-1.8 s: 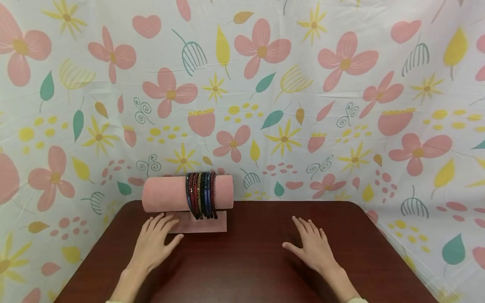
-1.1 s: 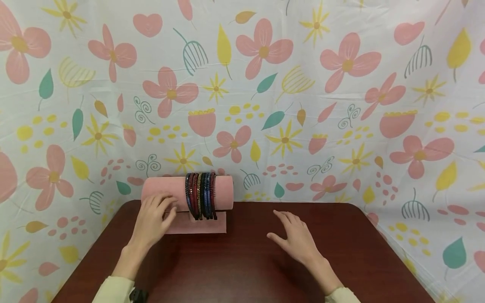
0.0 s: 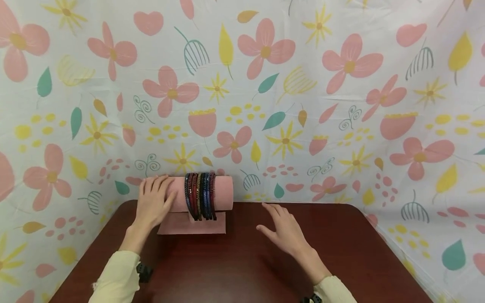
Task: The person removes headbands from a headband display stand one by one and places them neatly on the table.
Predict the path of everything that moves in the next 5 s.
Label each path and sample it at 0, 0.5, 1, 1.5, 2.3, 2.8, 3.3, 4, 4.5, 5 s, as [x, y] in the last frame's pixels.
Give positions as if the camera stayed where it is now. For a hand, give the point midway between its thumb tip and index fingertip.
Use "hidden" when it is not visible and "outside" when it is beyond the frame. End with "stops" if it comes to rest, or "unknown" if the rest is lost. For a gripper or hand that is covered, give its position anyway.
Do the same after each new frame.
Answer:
brown beaded headband: [213, 194] [213, 194] [213, 194] [213, 194] [213, 194] [212, 194] [213, 194] [226, 192] [231, 192] [235, 193]
right hand: [268, 216] [261, 208] [246, 201] [231, 194] [216, 189] [215, 189] [218, 191] [229, 190] [234, 191] [240, 190]

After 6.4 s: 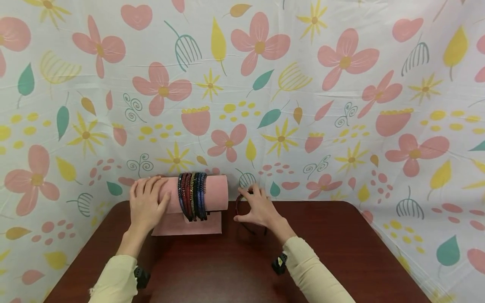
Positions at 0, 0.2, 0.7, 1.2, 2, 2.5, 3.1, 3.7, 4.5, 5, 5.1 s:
brown beaded headband: [239, 209] [238, 210] [236, 216] [235, 219] [235, 224] [236, 228] [244, 231] stops
right hand: [243, 203] [243, 204] [242, 211] [243, 215] [240, 221] [240, 222] [246, 214] [245, 204] [237, 193] [225, 188] [222, 188]

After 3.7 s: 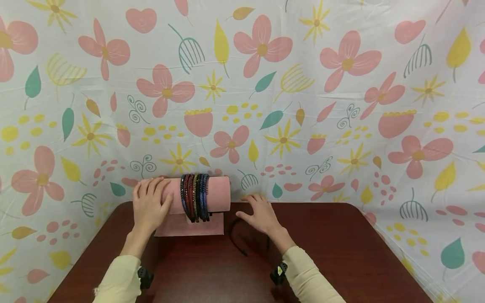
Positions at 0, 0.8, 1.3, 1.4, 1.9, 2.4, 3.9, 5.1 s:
blue beaded headband: [205, 196] [205, 196] [205, 196] [205, 196] [205, 196] [205, 196] [212, 194] [229, 193]
right hand: [247, 206] [239, 194] [228, 189] [225, 189] [216, 187] [211, 189] [217, 190] [235, 188]

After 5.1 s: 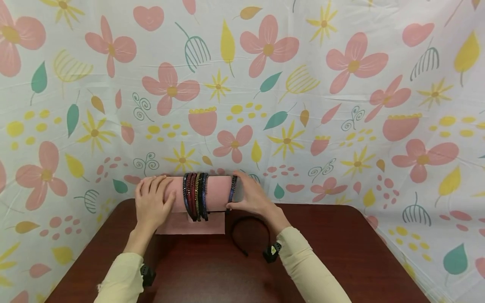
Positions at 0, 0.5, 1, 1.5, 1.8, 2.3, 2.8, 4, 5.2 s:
blue beaded headband: [232, 193] [240, 195] [247, 198] [255, 203] [261, 208] [266, 212] [272, 218] [275, 227] [285, 232]
right hand: [237, 188] [246, 191] [254, 195] [262, 200] [268, 203] [273, 208] [278, 214] [279, 224] [278, 208]

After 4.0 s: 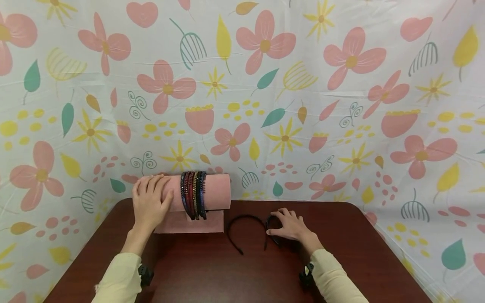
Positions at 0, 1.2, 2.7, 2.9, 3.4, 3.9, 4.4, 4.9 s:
blue beaded headband: [274, 226] [283, 231] stops
right hand: [278, 222] [277, 206] [252, 189] [248, 189] [236, 186] [223, 187] [214, 189] [208, 188]

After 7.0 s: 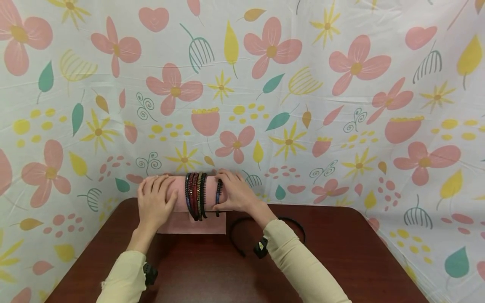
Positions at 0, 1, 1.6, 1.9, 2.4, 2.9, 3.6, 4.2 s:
blue and black beaded headband: [218, 194] [221, 194] [233, 194] [239, 195] [253, 200] [267, 204] [287, 215] [303, 227]
right hand: [221, 193] [225, 188] [238, 188] [246, 189] [260, 193] [274, 199] [293, 209] [309, 219]

